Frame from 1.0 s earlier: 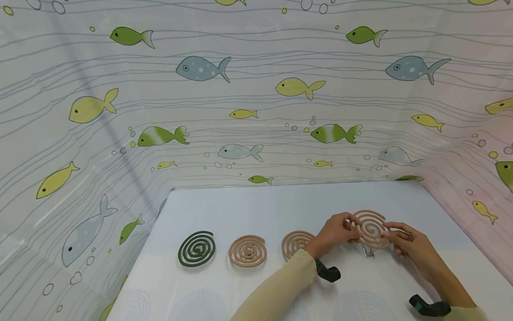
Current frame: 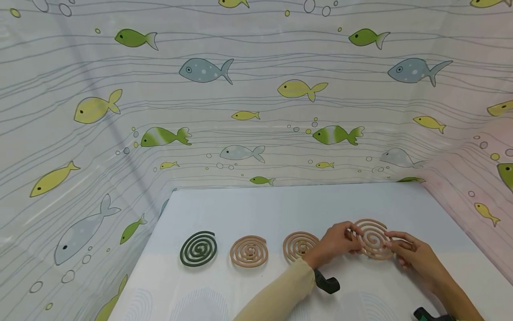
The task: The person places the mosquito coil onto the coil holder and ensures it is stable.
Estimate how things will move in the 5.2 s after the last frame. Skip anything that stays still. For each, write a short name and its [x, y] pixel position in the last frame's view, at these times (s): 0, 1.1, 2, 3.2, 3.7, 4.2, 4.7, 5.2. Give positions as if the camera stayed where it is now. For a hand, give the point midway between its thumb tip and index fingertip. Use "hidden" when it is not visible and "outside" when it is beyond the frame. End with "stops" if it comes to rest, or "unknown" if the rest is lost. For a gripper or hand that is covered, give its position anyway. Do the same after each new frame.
tan spiral mosquito coil: [374, 239] [374, 247] stops
left hand: [360, 242] [361, 250] [361, 254] [363, 253] stops
right hand: [383, 239] [385, 247] [383, 250] [381, 249] [376, 249] stops

